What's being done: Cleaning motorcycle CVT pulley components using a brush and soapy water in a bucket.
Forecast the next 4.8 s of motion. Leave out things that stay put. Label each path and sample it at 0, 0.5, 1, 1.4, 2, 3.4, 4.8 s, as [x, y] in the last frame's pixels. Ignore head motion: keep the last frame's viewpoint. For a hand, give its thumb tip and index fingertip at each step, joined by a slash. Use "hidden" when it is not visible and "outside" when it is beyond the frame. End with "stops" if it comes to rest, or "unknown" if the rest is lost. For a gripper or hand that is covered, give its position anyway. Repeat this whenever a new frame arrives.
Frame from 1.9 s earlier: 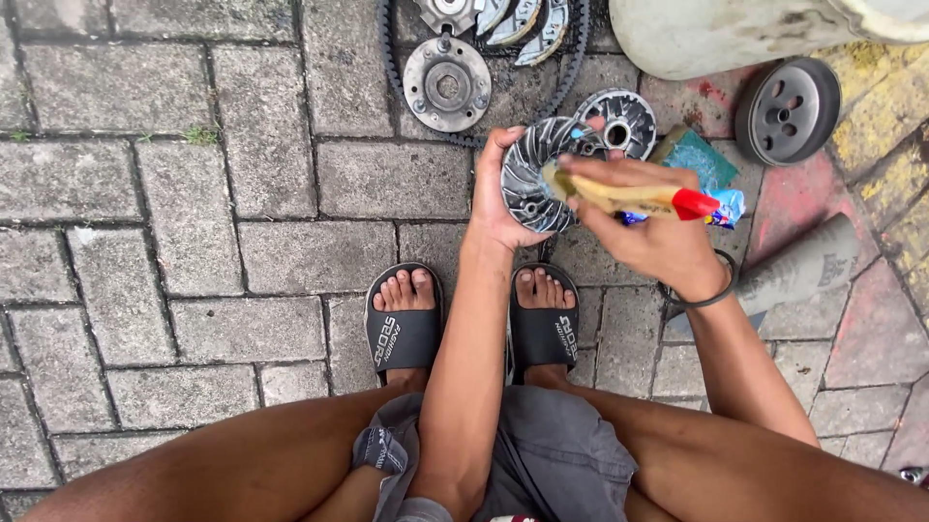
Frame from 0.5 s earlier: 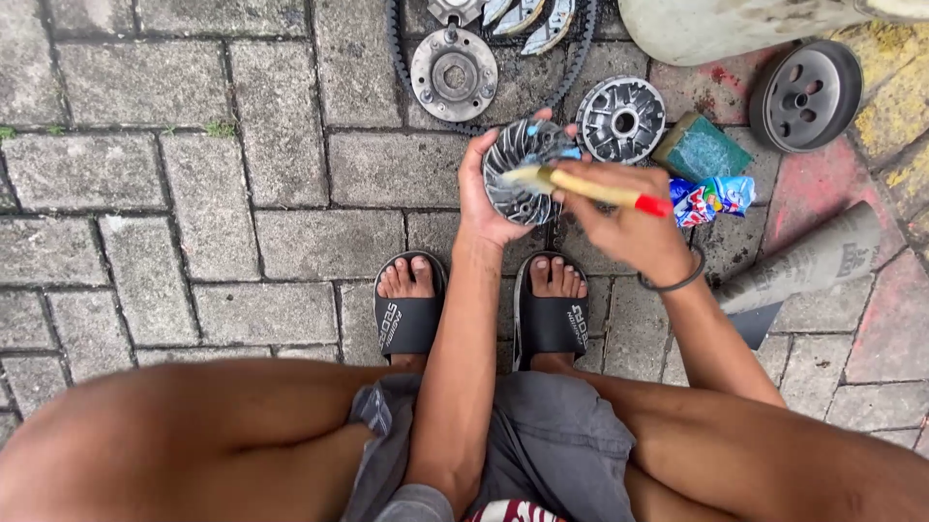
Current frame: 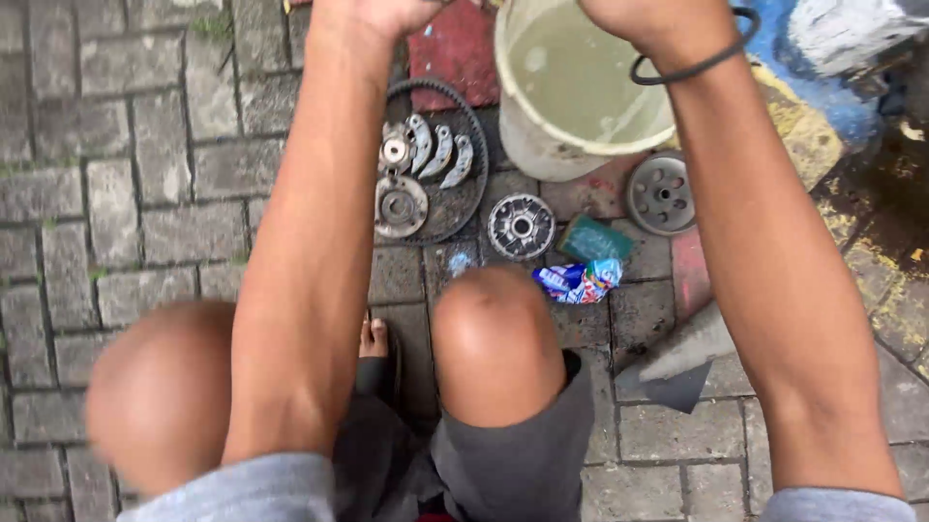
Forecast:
finned metal pulley face: [432, 165] outside outside outside outside outside outside
wooden paintbrush with red tip: [445, 148] outside outside outside outside outside outside

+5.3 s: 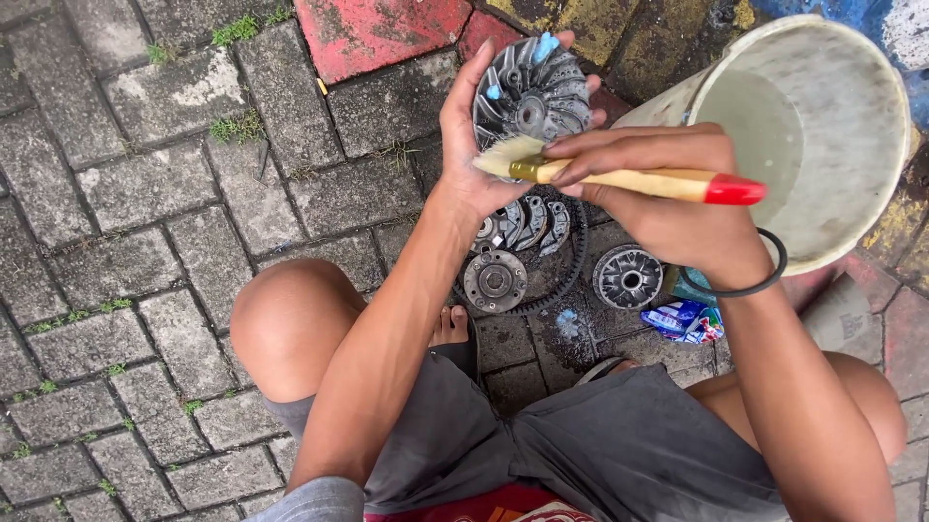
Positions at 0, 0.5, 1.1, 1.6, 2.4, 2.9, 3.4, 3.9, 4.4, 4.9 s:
finned metal pulley face: [531, 106] [536, 110] [538, 114] [538, 113] [539, 118] [533, 121] [536, 121] [532, 114] [571, 130] [540, 129]
wooden paintbrush with red tip: [621, 175] [631, 179] [603, 198] [606, 215] [629, 192] [650, 173] [689, 141] [781, 120] [674, 172] [659, 178]
left hand: [491, 44]/[570, 40] [495, 55]/[571, 45] [503, 57]/[580, 44] [503, 58]/[582, 49] [507, 52]/[568, 49] [493, 53]/[577, 48] [507, 52]/[593, 54] [496, 52]/[567, 51] [544, 58]/[620, 64] [513, 64]/[576, 60]
right hand: [560, 185]/[562, 179] [576, 182]/[575, 182] [558, 194]/[552, 200] [563, 215]/[547, 215] [571, 200]/[571, 200] [592, 171]/[589, 177] [627, 153]/[634, 138] [749, 127]/[750, 117] [615, 188]/[614, 176] [603, 194]/[606, 182]

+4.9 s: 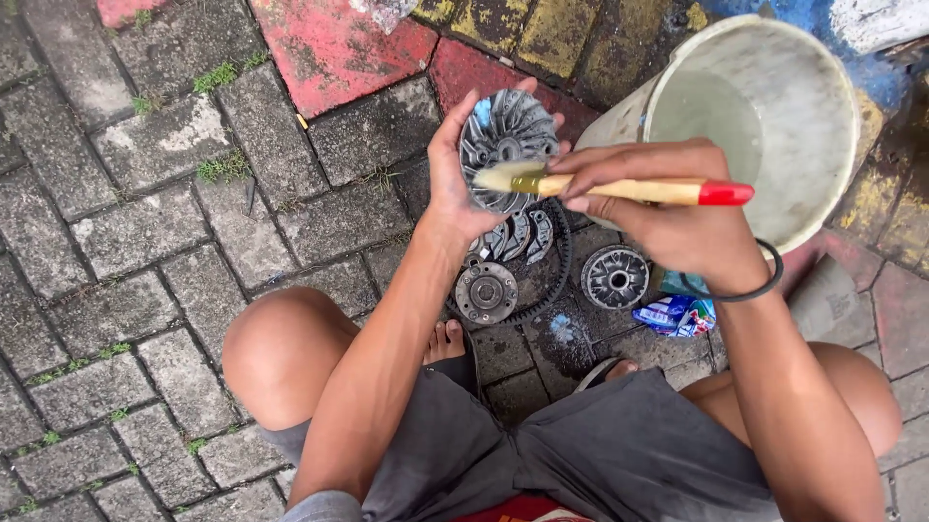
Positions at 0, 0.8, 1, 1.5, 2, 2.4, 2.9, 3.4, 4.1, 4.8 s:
finned metal pulley face: [509, 149] [523, 150] [532, 154] [534, 153] [528, 158] [524, 152] [531, 157] [532, 151] [532, 167] [530, 154]
wooden paintbrush with red tip: [615, 187] [638, 189] [635, 175] [626, 189] [609, 202] [622, 191] [626, 198] [613, 228] [633, 238] [630, 189]
left hand: [478, 93]/[537, 84] [490, 86]/[546, 83] [498, 91]/[560, 85] [501, 91]/[563, 84] [492, 90]/[563, 101] [489, 89]/[555, 81] [500, 99]/[566, 100] [501, 97]/[579, 97] [511, 95]/[589, 123] [508, 91]/[579, 126]
right hand: [567, 206]/[568, 195] [593, 203]/[608, 198] [606, 189]/[614, 189] [597, 202]/[603, 202] [576, 215]/[582, 213] [590, 202]/[595, 199] [589, 208]/[598, 212] [579, 235]/[580, 241] [587, 241]/[584, 248] [607, 191]/[598, 199]

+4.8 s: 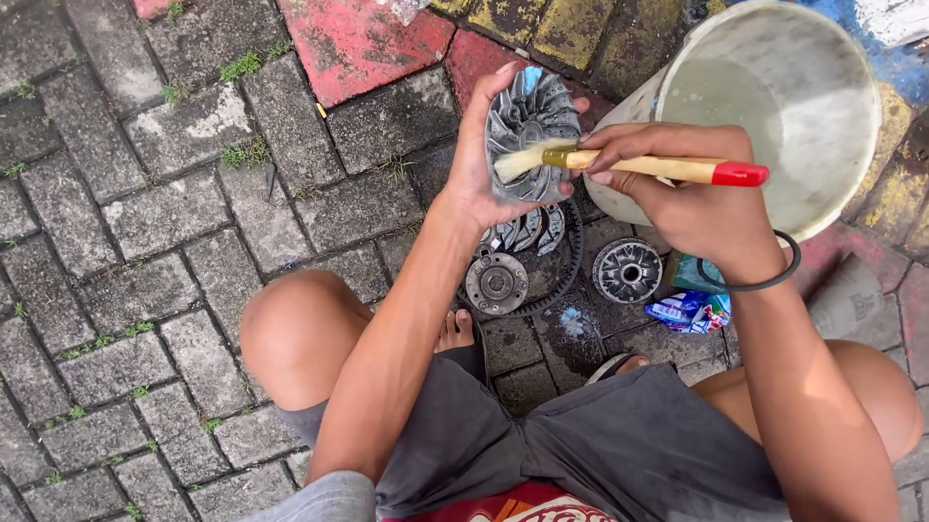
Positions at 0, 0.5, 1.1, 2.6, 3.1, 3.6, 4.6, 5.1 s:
finned metal pulley face: [533, 133] [528, 134] [517, 134] [522, 154] [528, 152] [510, 149] [522, 153] [516, 156]
wooden paintbrush with red tip: [630, 164] [621, 176] [629, 177] [632, 197] [627, 198] [614, 207] [619, 186] [619, 184]
left hand: [511, 69]/[582, 107] [504, 62]/[575, 80] [481, 63]/[551, 71] [483, 99]/[566, 99] [483, 89]/[570, 98] [470, 93]/[546, 90] [485, 106]/[559, 85] [484, 94]/[550, 88]
right hand: [607, 167]/[598, 174] [593, 182]/[590, 187] [583, 190]/[592, 187] [587, 197]/[589, 202] [588, 197]/[588, 202] [594, 203]/[584, 216] [590, 185]/[588, 193] [592, 183]/[581, 187]

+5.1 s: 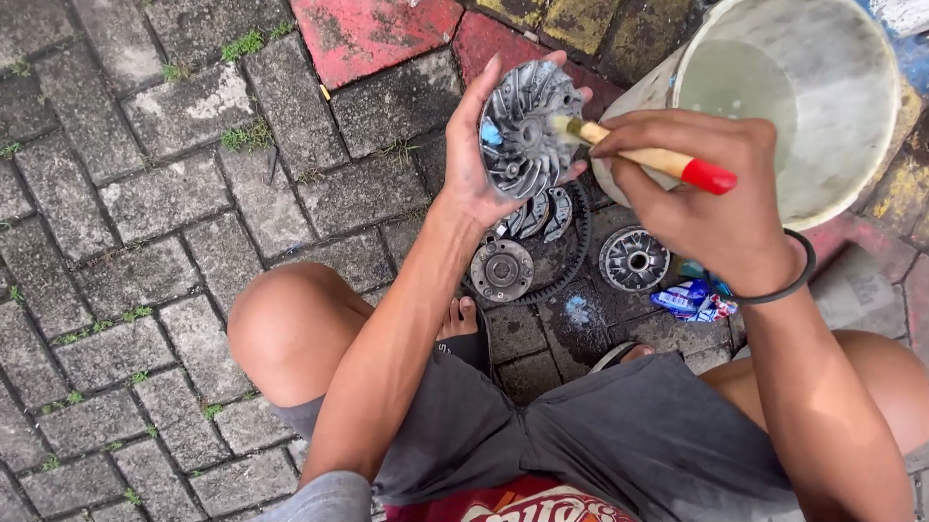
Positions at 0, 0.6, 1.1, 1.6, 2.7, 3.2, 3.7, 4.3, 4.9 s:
finned metal pulley face: [530, 129] [531, 130] [517, 123] [536, 134] [529, 127] [531, 139] [546, 130] [549, 128] [549, 138]
wooden paintbrush with red tip: [642, 152] [652, 163] [626, 175] [638, 157] [631, 188] [606, 203] [615, 241] [625, 226] [630, 224]
left hand: [499, 62]/[566, 58] [503, 69]/[565, 54] [475, 78]/[546, 52] [503, 73]/[572, 51] [489, 85]/[562, 49] [496, 91]/[539, 99] [512, 86]/[590, 59] [510, 85]/[602, 71] [522, 75]/[605, 77]
right hand: [612, 152]/[601, 156] [596, 166]/[597, 172] [593, 170]/[580, 171] [591, 170]/[602, 164] [583, 187]/[583, 193] [550, 184]/[527, 174] [548, 205]/[526, 185] [544, 194]/[521, 183] [562, 199]/[535, 192]

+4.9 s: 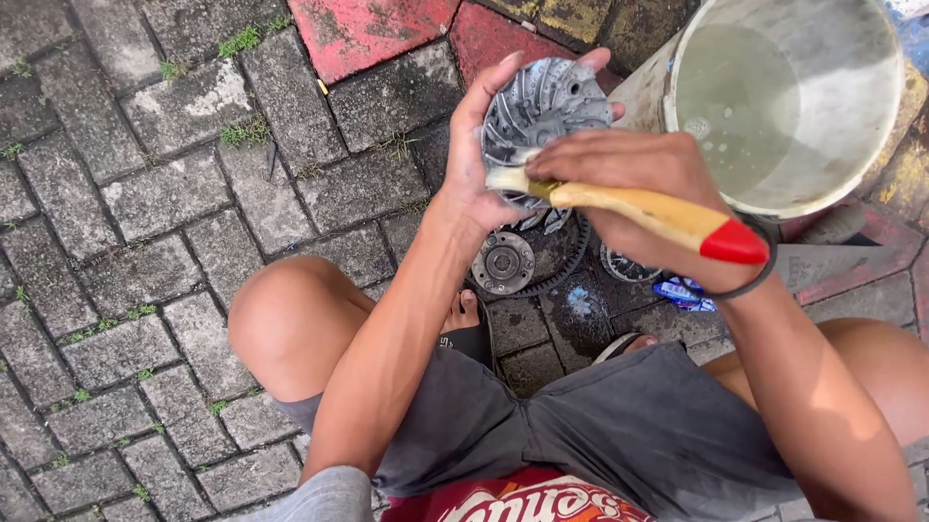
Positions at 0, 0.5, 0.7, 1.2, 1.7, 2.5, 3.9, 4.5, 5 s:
wooden paintbrush with red tip: [627, 209] [641, 228] [670, 207] [666, 157] [670, 200] [667, 207] [690, 201] [704, 180] [662, 182]
left hand: [517, 61]/[602, 60] [520, 59]/[579, 70] [527, 58]/[532, 81] [504, 38]/[586, 60] [527, 51]/[610, 54] [532, 50]/[601, 77] [524, 50]/[602, 93] [521, 52]/[596, 38] [507, 55]/[596, 71]
right hand: [558, 185]/[531, 179] [553, 208]/[529, 200] [578, 181]/[552, 178] [576, 154]/[574, 129] [610, 179]/[583, 173] [601, 189]/[572, 185] [605, 191]/[584, 181] [605, 160]/[594, 150] [578, 179]/[564, 156]

